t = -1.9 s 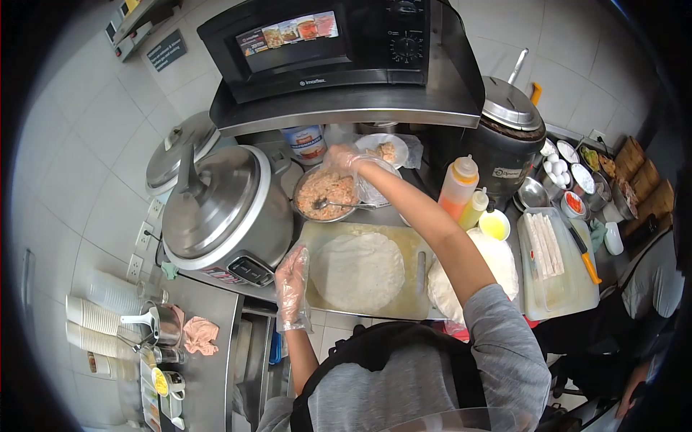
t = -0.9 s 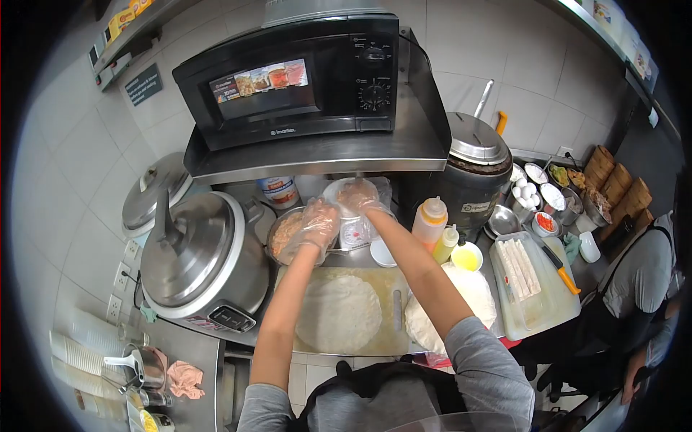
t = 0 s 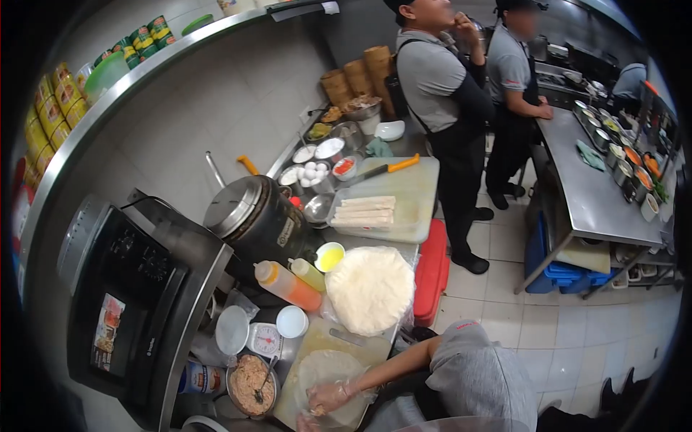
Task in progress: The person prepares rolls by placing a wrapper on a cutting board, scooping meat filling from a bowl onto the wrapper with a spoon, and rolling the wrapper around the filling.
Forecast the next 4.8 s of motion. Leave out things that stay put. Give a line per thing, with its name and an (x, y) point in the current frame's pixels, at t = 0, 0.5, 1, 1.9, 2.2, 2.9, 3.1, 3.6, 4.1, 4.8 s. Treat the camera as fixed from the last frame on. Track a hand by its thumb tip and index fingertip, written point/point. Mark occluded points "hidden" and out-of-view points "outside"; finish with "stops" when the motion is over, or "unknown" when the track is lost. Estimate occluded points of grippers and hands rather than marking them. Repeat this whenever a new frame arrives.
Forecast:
portion of pink meat filling: (318, 408) (337, 399) (332, 408) (325, 407) (327, 406) stops
left hand: (294, 399)/(282, 392) (338, 416)/(327, 410) (344, 418)/(312, 412) (332, 420)/(289, 418) (292, 396)/(260, 426) (338, 412)/(320, 407) (340, 415)/(323, 407) (337, 413)/(326, 405) (339, 413)/(327, 406) (337, 419)/(326, 409)
right hand: (320, 416)/(318, 411) (337, 400)/(334, 396) (331, 410)/(320, 403) (339, 408)/(303, 388) (321, 419)/(301, 396) (349, 405)/(320, 397) (351, 399)/(321, 397) (341, 406)/(324, 401) (342, 402)/(323, 403) (336, 400)/(328, 397)

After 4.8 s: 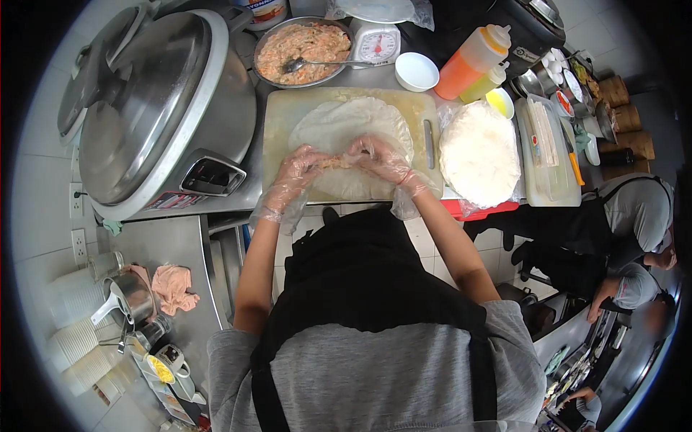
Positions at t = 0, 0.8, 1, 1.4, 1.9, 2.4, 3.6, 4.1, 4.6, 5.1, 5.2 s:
portion of pink meat filling: (336, 162) (349, 159) (355, 157) (350, 161) (341, 161) (338, 161) (342, 160) (350, 158) stops
left hand: (318, 177)/(328, 157) (337, 172)/(338, 152) (337, 174)/(340, 152) (341, 163)/(342, 149) (330, 171)/(330, 154) (324, 172)/(327, 159) (326, 172)/(330, 157) (324, 173)/(329, 157) (326, 173)/(330, 156) (329, 172)/(328, 156) (333, 174)/(330, 157)
right hand: (351, 165)/(350, 153) (364, 173)/(356, 149) (372, 169)/(360, 147) (359, 163)/(356, 149) (358, 166)/(354, 152) (356, 168)/(348, 151) (372, 160)/(376, 147) (385, 166)/(374, 144) (388, 162)/(389, 144) (387, 159)/(381, 142) (388, 161)/(382, 143)

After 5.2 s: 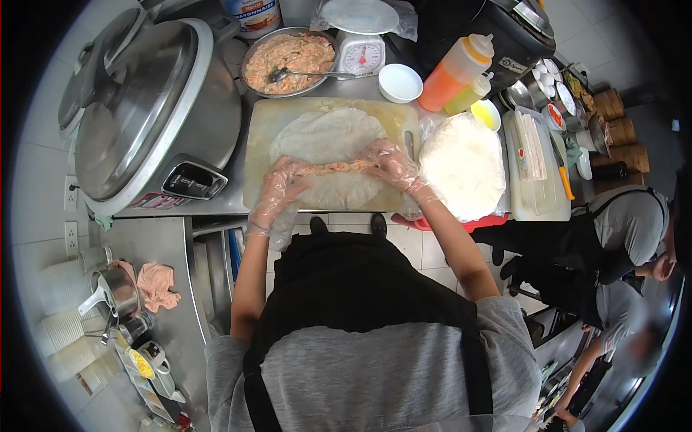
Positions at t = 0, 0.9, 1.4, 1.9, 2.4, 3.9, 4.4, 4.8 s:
left hand: (309, 183)/(308, 166) (301, 185)/(305, 168) (300, 185)/(307, 164) (302, 183)/(309, 165) (307, 182)/(313, 157) (309, 187)/(307, 161) (309, 185)/(312, 164) (313, 190)/(305, 151)
right hand: (366, 172)/(360, 154) (320, 178)/(320, 164) (330, 177)/(326, 160) (356, 174)/(347, 155) (370, 169)/(361, 149) (348, 175)/(339, 159) (360, 173)/(352, 151) (360, 173)/(351, 152)

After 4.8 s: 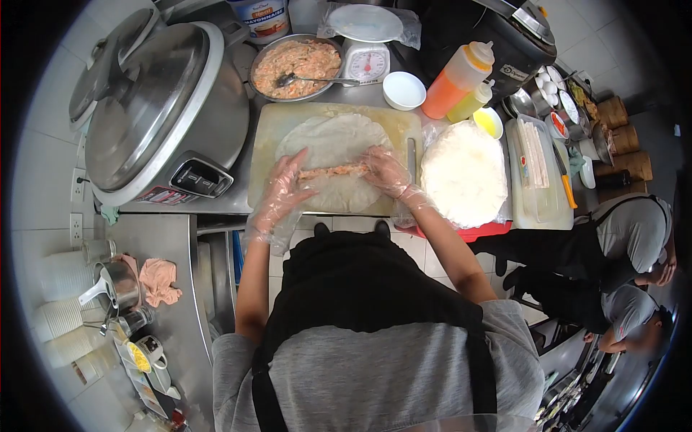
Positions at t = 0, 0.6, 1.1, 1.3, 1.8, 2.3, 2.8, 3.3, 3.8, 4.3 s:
thin round white wrapper: (334, 163) (333, 161) (333, 162) (333, 162) (334, 162) (334, 162) (336, 152) (339, 145) stops
left hand: (316, 192)/(309, 154) (351, 213)/(352, 194) (347, 204)/(349, 197) (347, 203)/(348, 197) (307, 184)/(304, 165) (353, 203)/(354, 185) (322, 185)/(324, 169) (310, 154)/(309, 145) (309, 150)/(307, 135) (329, 173)/(331, 150)
right hand: (363, 178)/(354, 157) (383, 176)/(372, 155) (376, 177)/(366, 160) (376, 177)/(365, 157) (383, 181)/(369, 148) (389, 191)/(393, 142) (369, 178)/(366, 168) (371, 144)/(372, 131) (350, 182)/(338, 153) (348, 175)/(338, 149)

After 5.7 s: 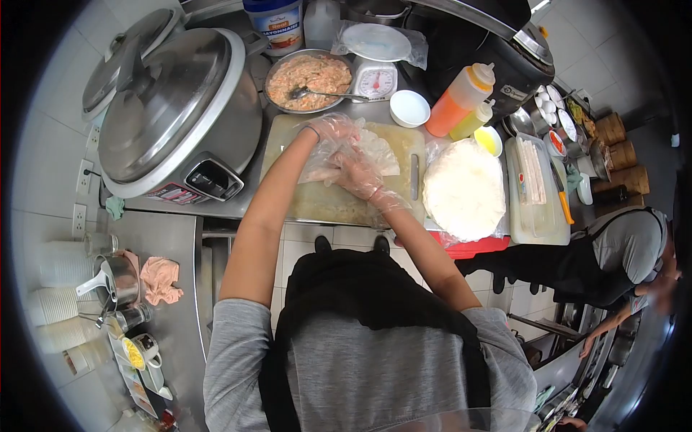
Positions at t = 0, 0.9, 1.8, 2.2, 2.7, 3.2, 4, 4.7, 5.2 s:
left hand: (353, 138)/(357, 140) (360, 134)/(357, 141) (358, 137)/(356, 141) (357, 136)/(356, 142) (359, 134)/(357, 142) (361, 134)/(358, 142) (346, 192)/(342, 174) (332, 187)/(327, 174) (334, 192)/(332, 177)
right hand: (330, 184)/(330, 161) (356, 182)/(353, 158) (380, 183)/(381, 161) (360, 184)/(362, 169) (340, 186)/(348, 167) (325, 188)/(328, 173) (368, 181)/(368, 170) (339, 180)/(343, 172) (355, 187)/(362, 176)

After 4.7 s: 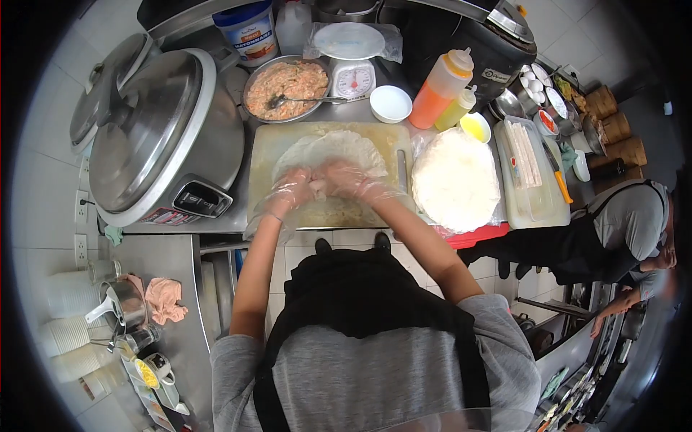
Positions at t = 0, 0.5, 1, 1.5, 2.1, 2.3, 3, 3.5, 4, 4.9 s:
left hand: (319, 192)/(313, 180) (321, 197)/(318, 182) (309, 199)/(308, 184) (309, 198)/(307, 184) (312, 179)/(314, 167) (340, 181)/(339, 166) (357, 177)/(358, 162) (359, 177)/(358, 163) (357, 176)/(358, 162) (359, 173)/(364, 153)
right hand: (326, 185)/(329, 176) (342, 190)/(348, 178) (316, 191)/(321, 179) (359, 188)/(361, 175) (375, 141)/(370, 118) (398, 120)/(392, 96) (373, 166)/(370, 159) (378, 162)/(376, 157) (378, 169)/(371, 154) (391, 167)/(386, 160)

